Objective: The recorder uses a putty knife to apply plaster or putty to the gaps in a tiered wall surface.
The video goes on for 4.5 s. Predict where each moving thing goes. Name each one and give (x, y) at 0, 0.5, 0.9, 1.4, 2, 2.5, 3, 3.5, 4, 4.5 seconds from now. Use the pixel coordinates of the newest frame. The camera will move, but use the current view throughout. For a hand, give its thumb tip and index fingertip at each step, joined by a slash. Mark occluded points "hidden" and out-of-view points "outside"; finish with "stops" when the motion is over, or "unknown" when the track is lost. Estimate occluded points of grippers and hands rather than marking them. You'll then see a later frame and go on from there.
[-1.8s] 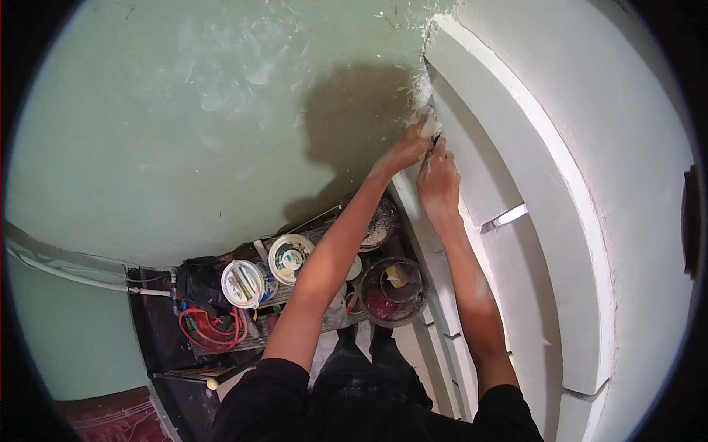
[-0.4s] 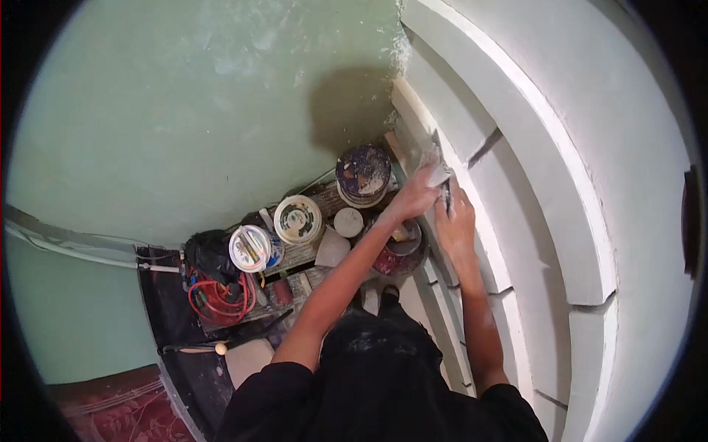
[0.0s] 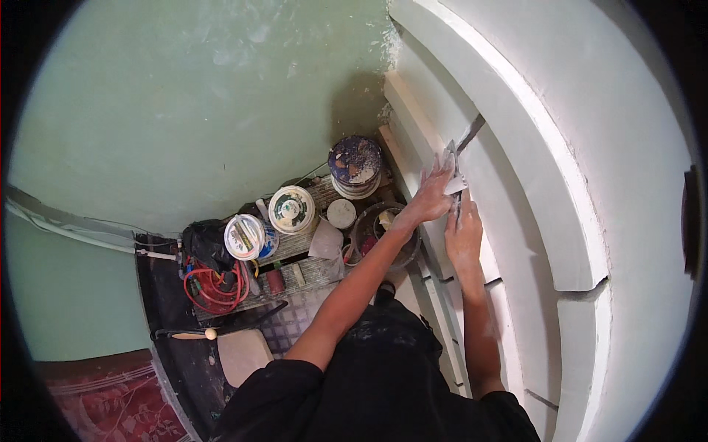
metal putty knife with dark handle: (457, 186) (451, 168) (447, 167) (439, 156) (430, 134) (412, 106) (424, 117) (402, 93) (435, 156) (446, 165)
folded white sandpaper: (455, 186) (448, 168) (445, 166) (441, 154) (431, 133) (413, 104) (424, 119) (404, 92) (382, 90) (417, 87)
left hand: (447, 199)/(450, 157) (446, 181)/(451, 151) (440, 179)/(449, 149) (432, 169)/(442, 138) (425, 146)/(433, 120) (408, 115)/(412, 96) (419, 128)/(426, 107) (399, 101)/(404, 84) (387, 103)/(378, 99) (419, 90)/(411, 93)
right hand: (453, 210)/(465, 186) (444, 196)/(458, 171) (440, 196)/(456, 168) (434, 183)/(448, 156) (426, 159)/(440, 134) (409, 129)/(422, 106) (418, 143)/(430, 118) (398, 110)/(410, 94) (437, 185)/(445, 161) (449, 196)/(459, 175)

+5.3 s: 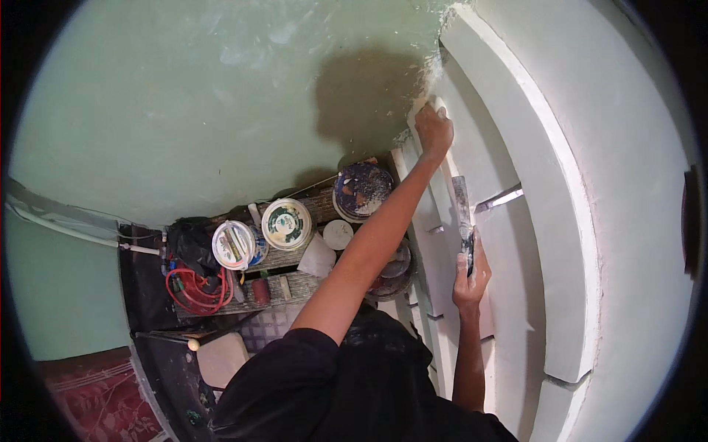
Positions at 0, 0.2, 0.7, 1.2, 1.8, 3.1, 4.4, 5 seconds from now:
metal putty knife with dark handle: (465, 223) (473, 226) (460, 221) (482, 227) (473, 222) (479, 223) (471, 221) (489, 227)
folded white sandpaper: (439, 106) (453, 137) (422, 95) (453, 129) (447, 123) (458, 113) hidden (474, 144)
left hand: (440, 112)/(429, 104) (457, 140)/(447, 129) (425, 103)/(416, 96) (453, 133)/(448, 129) (448, 129)/(438, 120) (460, 125)/(445, 113) (425, 107)/(413, 94) (463, 140)/(459, 124)
right hand: (465, 255)/(476, 230) (468, 256)/(481, 233) (459, 255)/(470, 231) (476, 259)/(488, 238) (465, 255)/(479, 231) (470, 258)/(484, 236) (464, 255)/(478, 233) (474, 260)/(490, 239)

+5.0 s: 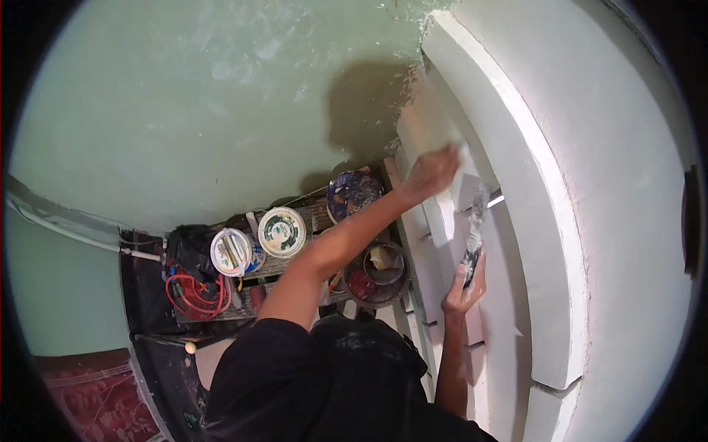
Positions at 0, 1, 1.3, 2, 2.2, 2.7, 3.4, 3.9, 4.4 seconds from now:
metal putty knife with dark handle: (476, 234) (475, 235) (463, 243) (447, 251) (409, 279) (361, 365) (342, 422) (334, 440) outside
folded white sandpaper: (460, 151) (450, 113) (385, 211) (330, 295) (322, 304) (281, 325) (348, 344) (358, 383) (378, 402)
left hand: (449, 147)/(445, 131) (445, 130)/(438, 114) (357, 200)/(362, 195) (329, 307)/(326, 299) (322, 313)/(316, 308) (281, 333)/(274, 330) (344, 354)/(338, 343) (354, 389)/(350, 375) (378, 409)/(380, 396)
right hand: (461, 268)/(477, 247) (463, 266)/(480, 246) (442, 262)/(455, 241) (442, 266)/(452, 248) (408, 305)/(420, 289) (355, 381)/(367, 374) (332, 421)/(344, 423) (326, 440)/outside outside

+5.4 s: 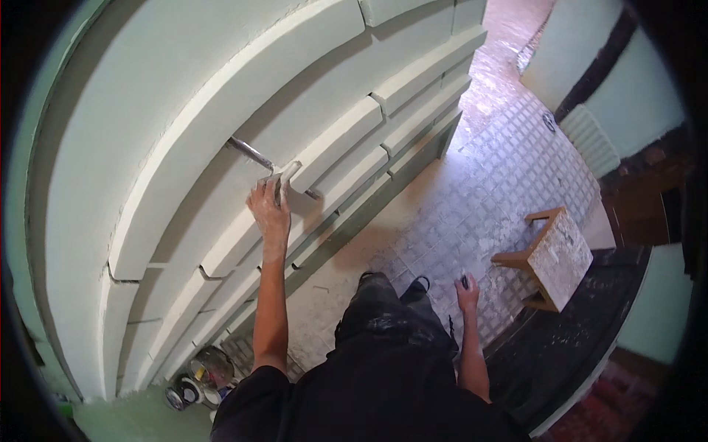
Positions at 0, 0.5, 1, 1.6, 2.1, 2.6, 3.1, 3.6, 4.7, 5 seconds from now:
metal putty knife with dark handle: (464, 280) (453, 218) (437, 216) (456, 199) (468, 194) (462, 196) (469, 195) (451, 174) (274, 36) (282, 36)
folded white sandpaper: (288, 172) (357, 115) (372, 101) (379, 112) (263, 130) (340, 63) (332, 59) (304, 81) (251, 127) (243, 125)
left hand: (282, 187)/(275, 180) (345, 140)/(345, 124) (365, 126)/(362, 112) (366, 131)/(367, 119) (279, 130)/(268, 131) (324, 68)/(322, 76) (321, 70)/(320, 72) (291, 93)/(288, 97) (253, 127)/(255, 131) (238, 132)/(234, 135)
right hand: (455, 281)/(463, 277) (445, 224)/(452, 226) (432, 219)/(438, 222) (451, 204)/(457, 204) (462, 200)/(467, 201) (458, 202)/(461, 202) (464, 204)/(466, 205) (450, 184)/(450, 181) (307, 27)/(284, 10) (320, 32)/(291, 15)

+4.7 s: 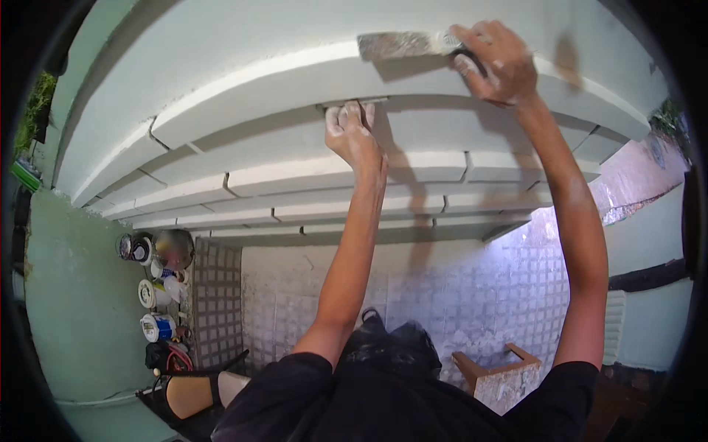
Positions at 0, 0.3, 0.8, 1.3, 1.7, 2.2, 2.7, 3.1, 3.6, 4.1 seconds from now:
metal putty knife with dark handle: (429, 44) (435, 50) (442, 157) (446, 157) (451, 162) (446, 160) (426, 162) (445, 159) (442, 158) (455, 158)
folded white sandpaper: (354, 102) (349, 94) (339, 100) (325, 100) (352, 100) (383, 98) (474, 101) (403, 97) (320, 104) (341, 101)
left hand: (356, 103)/(355, 108) (341, 97)/(336, 96) (345, 96)/(343, 95) (315, 102)/(317, 103) (351, 102)/(354, 101) (386, 95)/(387, 96) (465, 100)/(461, 103) (400, 100)/(398, 99) (307, 111)/(308, 106) (322, 101)/(323, 104)
right hand: (461, 58)/(453, 30) (469, 71)/(455, 39) (464, 165)/(453, 146) (467, 166)/(456, 145) (472, 167)/(464, 148) (465, 168)/(457, 148) (461, 167)/(465, 148) (459, 169)/(452, 150) (461, 167)/(456, 148) (470, 165)/(465, 147)

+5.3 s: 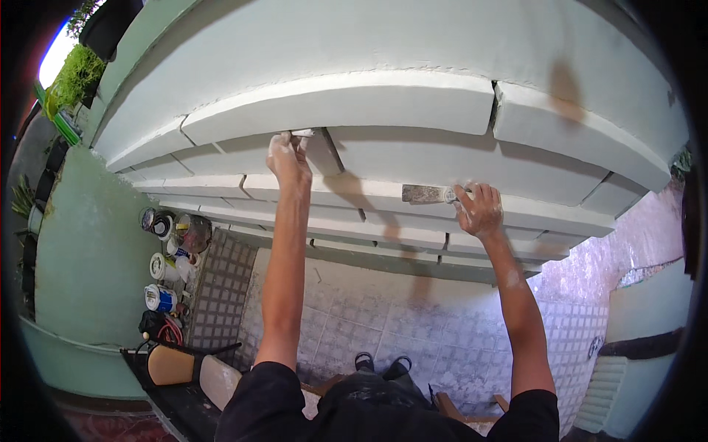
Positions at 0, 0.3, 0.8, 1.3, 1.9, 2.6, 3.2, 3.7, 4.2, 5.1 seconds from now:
metal putty knife with dark handle: (440, 194) (431, 194) (438, 189) (387, 191) (330, 81) (322, 71) (303, 77) (303, 76) (286, 81) (248, 90)
folded white sandpaper: (298, 134) (278, 140) (311, 290) (281, 328) (327, 157) (326, 110) (308, 106) (293, 111) (282, 107) (248, 105)
left hand: (285, 133)/(283, 133) (265, 137)/(267, 139) (300, 285)/(308, 282) (286, 321)/(285, 324) (317, 167)/(297, 116) (314, 134)/(293, 77) (295, 131)/(275, 82) (281, 136)/(268, 85) (271, 130)/(258, 88) (240, 128)/(234, 103)
right hand: (458, 206)/(454, 189) (450, 205)/(445, 186) (454, 204)/(452, 184) (410, 211)/(410, 187) (377, 96)/(347, 65) (388, 84)/(351, 60) (358, 84)/(327, 67) (359, 87)/(324, 67) (336, 97)/(305, 73) (290, 101)/(269, 83)

